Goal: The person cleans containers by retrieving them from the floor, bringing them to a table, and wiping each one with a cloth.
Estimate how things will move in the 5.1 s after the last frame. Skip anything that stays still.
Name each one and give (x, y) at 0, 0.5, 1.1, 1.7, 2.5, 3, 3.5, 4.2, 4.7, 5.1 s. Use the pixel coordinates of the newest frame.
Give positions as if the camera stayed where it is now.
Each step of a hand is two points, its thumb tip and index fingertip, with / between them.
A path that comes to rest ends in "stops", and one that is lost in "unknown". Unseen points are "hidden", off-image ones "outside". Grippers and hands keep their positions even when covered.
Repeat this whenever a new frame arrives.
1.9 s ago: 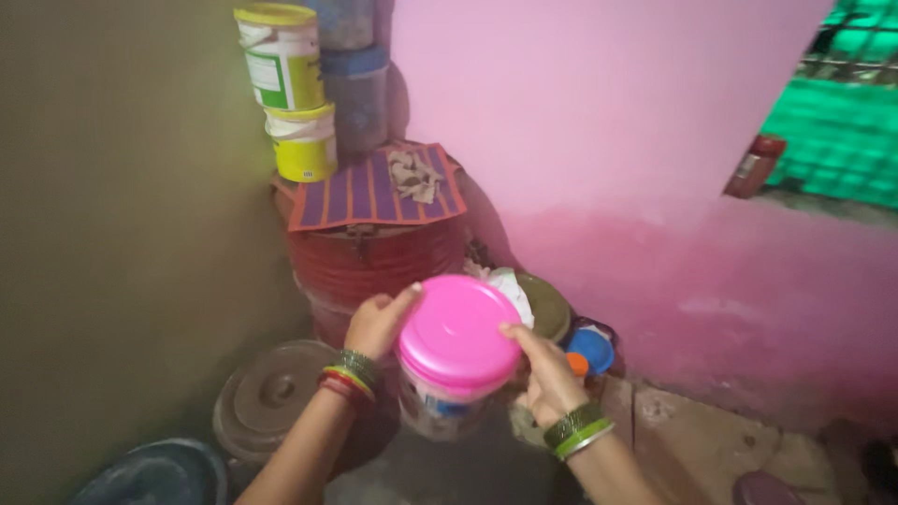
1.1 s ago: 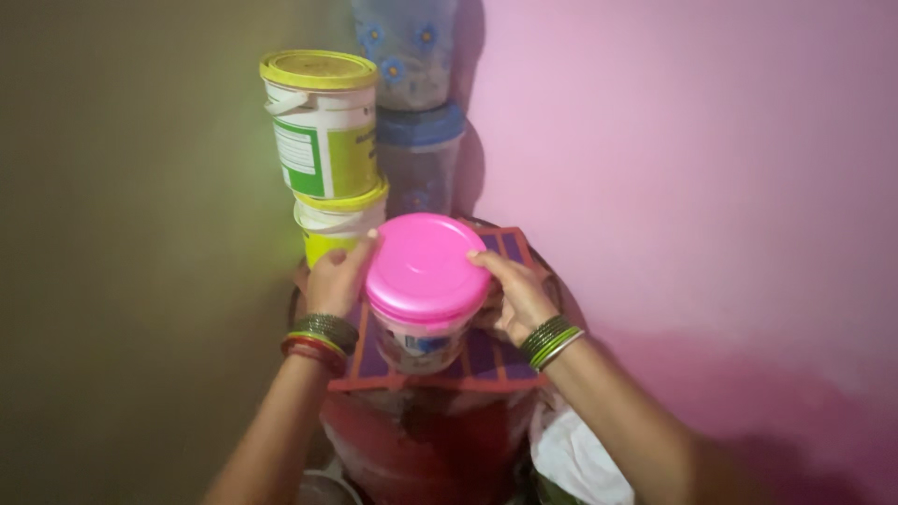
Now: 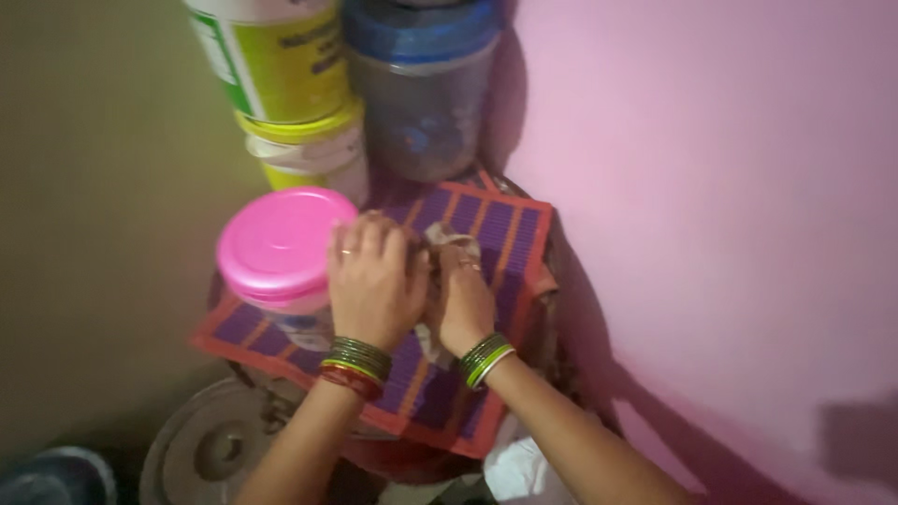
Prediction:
round floral container with pink lid: (292, 267) (292, 267) (292, 267) (303, 270) (311, 274) (304, 272) (272, 296) (259, 283) (273, 282) (279, 265)
beige cleaning cloth: (446, 281) (435, 302) (458, 268) (318, 245) (304, 201) (385, 241) (267, 314) (243, 302) (369, 283) (315, 271)
left hand: (421, 253)/(400, 235) (459, 282)/(420, 263) (445, 228)/(425, 224) (228, 213)/(244, 200) (237, 219)/(251, 208) (229, 220)/(247, 213) (236, 215)/(218, 252) (197, 231)/(187, 223) (264, 262)/(230, 195) (270, 205)/(225, 168)
right hand: (426, 292)/(438, 264) (461, 316)/(464, 302) (461, 256)/(465, 229) (320, 230)/(318, 188) (273, 192)/(286, 188) (378, 238)/(384, 243) (257, 309)/(261, 278) (239, 322)/(248, 283) (366, 244)/(356, 258) (305, 272)/(310, 250)

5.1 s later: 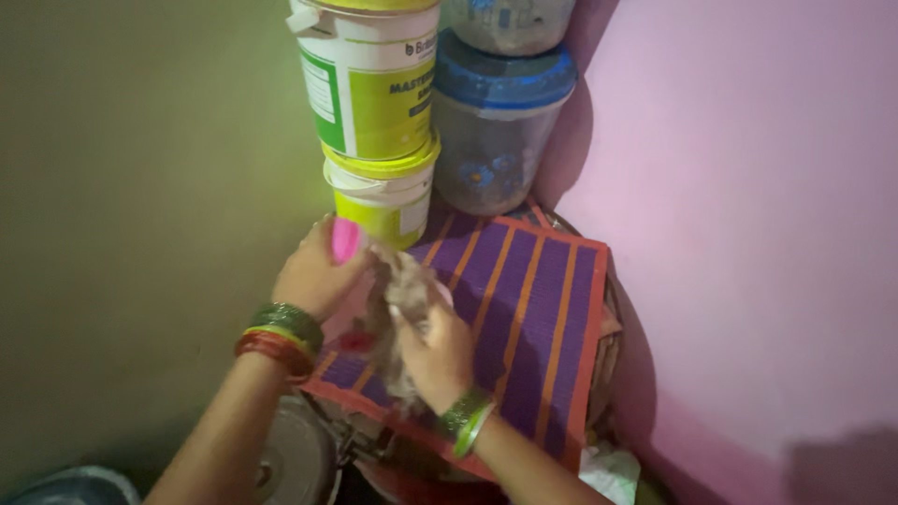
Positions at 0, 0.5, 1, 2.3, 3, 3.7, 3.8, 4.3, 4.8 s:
round floral container with pink lid: (368, 302) (370, 312) (385, 324) (421, 325) (402, 324) (413, 324) (430, 307) (550, 203) (559, 194)
beige cleaning cloth: (400, 309) (398, 290) (412, 291) (401, 317) (452, 368) (465, 403) stops
left hand: (375, 246)/(328, 207) (385, 267)/(347, 233) (386, 285)/(358, 230) (361, 269)/(368, 249) (344, 267)/(358, 259) (373, 265)/(389, 260) (400, 255)/(405, 248) (565, 166)/(537, 161) (570, 161)/(545, 157)
right hand: (400, 312)/(402, 289) (401, 260)/(406, 256) (415, 253)/(413, 253) (353, 333)/(349, 298) (475, 342)/(466, 323) (392, 381)/(491, 282) (425, 371)/(509, 276) (558, 252)/(608, 177) (563, 236)/(604, 176)

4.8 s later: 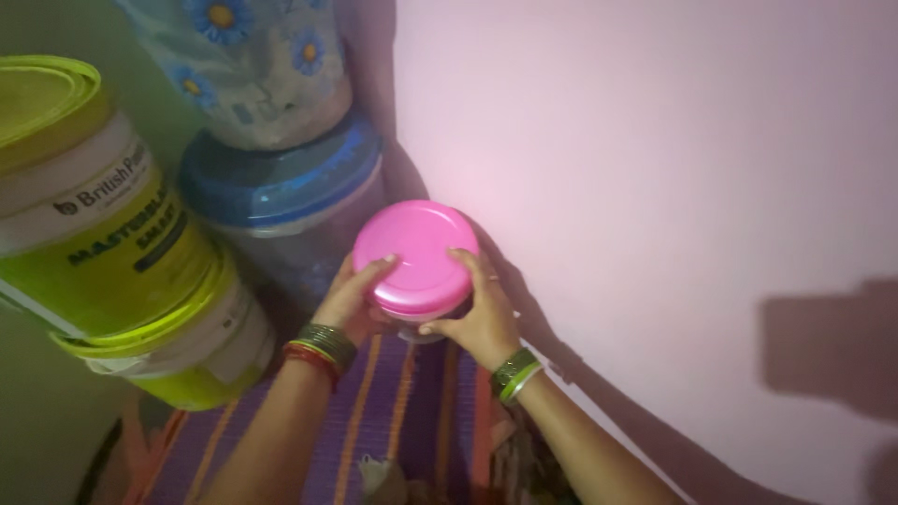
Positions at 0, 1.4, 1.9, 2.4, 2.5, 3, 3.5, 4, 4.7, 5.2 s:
left hand: (393, 255)/(380, 239) (354, 318)/(340, 320) (266, 429)/(272, 410) outside outside unknown
right hand: (417, 336)/(449, 251) (394, 353)/(445, 284) (281, 491)/(297, 426) outside outside unknown

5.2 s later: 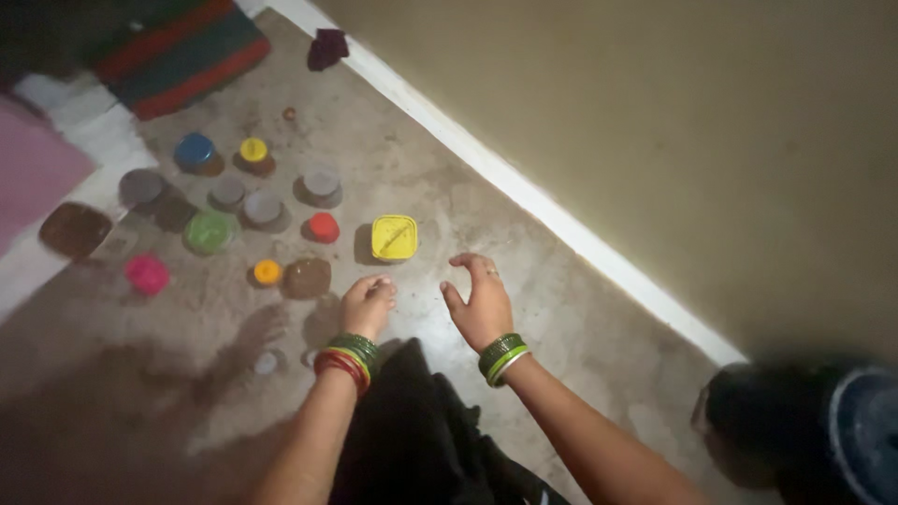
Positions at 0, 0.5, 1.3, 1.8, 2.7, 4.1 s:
square container with yellow lid: (394, 238) (394, 238) (412, 221) (436, 217) (658, 386) outside
left hand: (388, 281)/(389, 277) (372, 225)/(367, 227) (394, 197)/(380, 191) (410, 187)/(398, 178) (713, 338)/(667, 337) outside
right hand: (445, 285)/(457, 264) (413, 213)/(425, 199) (440, 202)/(446, 204) (475, 202)/(473, 208) (723, 461)/(715, 465) outside

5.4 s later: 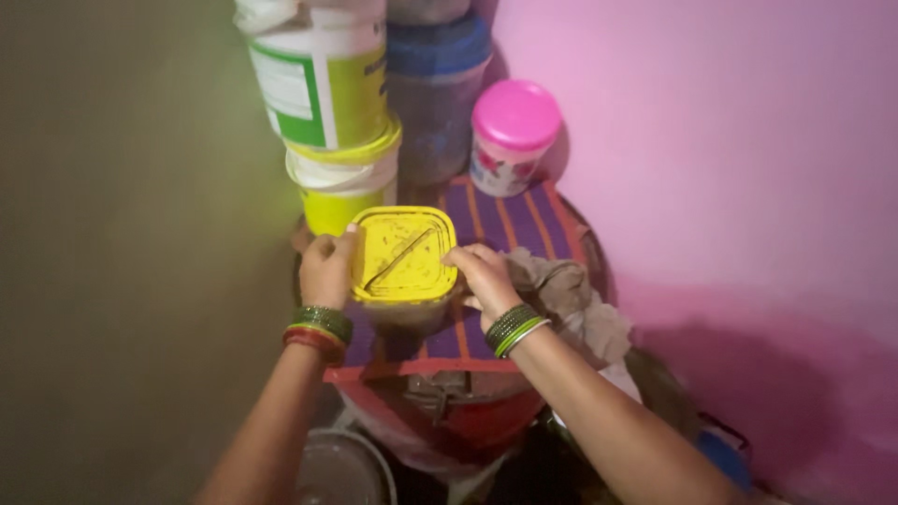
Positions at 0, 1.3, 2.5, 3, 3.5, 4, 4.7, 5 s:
beige cleaning cloth: (564, 302) (584, 312) (386, 219) (399, 202) (487, 245) (445, 213) (455, 286) (387, 220)
square container with yellow lid: (404, 269) (432, 242) (396, 278) (395, 272) (396, 264) (408, 263) (408, 281) (409, 284)
left hand: (351, 229)/(349, 255) (596, 338)/(560, 268) (339, 236)/(346, 238) (342, 239)/(342, 226) (341, 242)/(332, 227) (352, 237)/(350, 222) (348, 255)/(354, 242) (341, 248)/(269, 233)
right hand: (446, 256)/(448, 258) (570, 278)/(561, 265) (362, 219)/(351, 201) (391, 209)/(382, 183) (477, 215)/(480, 195) (439, 207)/(436, 194) (361, 237)/(350, 253) (367, 229)/(347, 229)

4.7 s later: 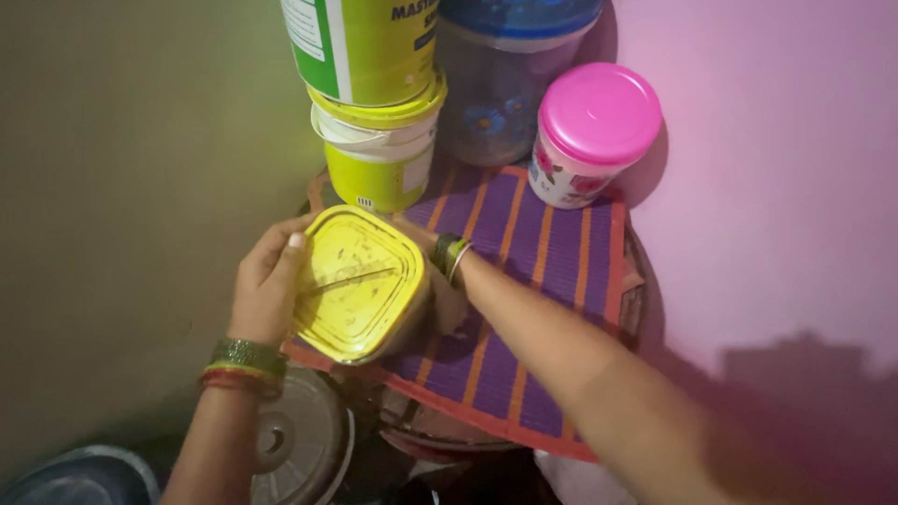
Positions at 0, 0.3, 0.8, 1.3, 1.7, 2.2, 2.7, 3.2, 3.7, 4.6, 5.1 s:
beige cleaning cloth: (446, 292) (367, 207) (355, 193) (278, 222) (292, 220) (333, 310) (288, 290) (293, 314) (341, 359) (303, 352) (303, 352)
square container with yellow lid: (359, 285) (359, 288) (375, 287) (352, 295) (350, 277) (359, 265) (363, 283) (365, 279) (377, 278) (344, 255) (273, 219)
left hand: (298, 239)/(316, 224) (290, 229)/(226, 191) (289, 202)/(275, 175) (231, 216)/(209, 196) (285, 221)/(279, 207) (345, 246)/(353, 230) (306, 293)/(291, 277) (324, 316)/(311, 309) (294, 263)/(280, 250) (269, 221)/(280, 214) (213, 199)/(210, 185)
right hand: (362, 210)/(350, 223) (346, 210)/(332, 203) (342, 223)/(305, 168) (332, 261)/(342, 195) (340, 243)/(346, 201) (361, 223)/(373, 179) (369, 218)/(377, 206) (376, 224)/(378, 214) (409, 238)/(412, 220) (356, 329)/(398, 254) (289, 283)/(321, 212)

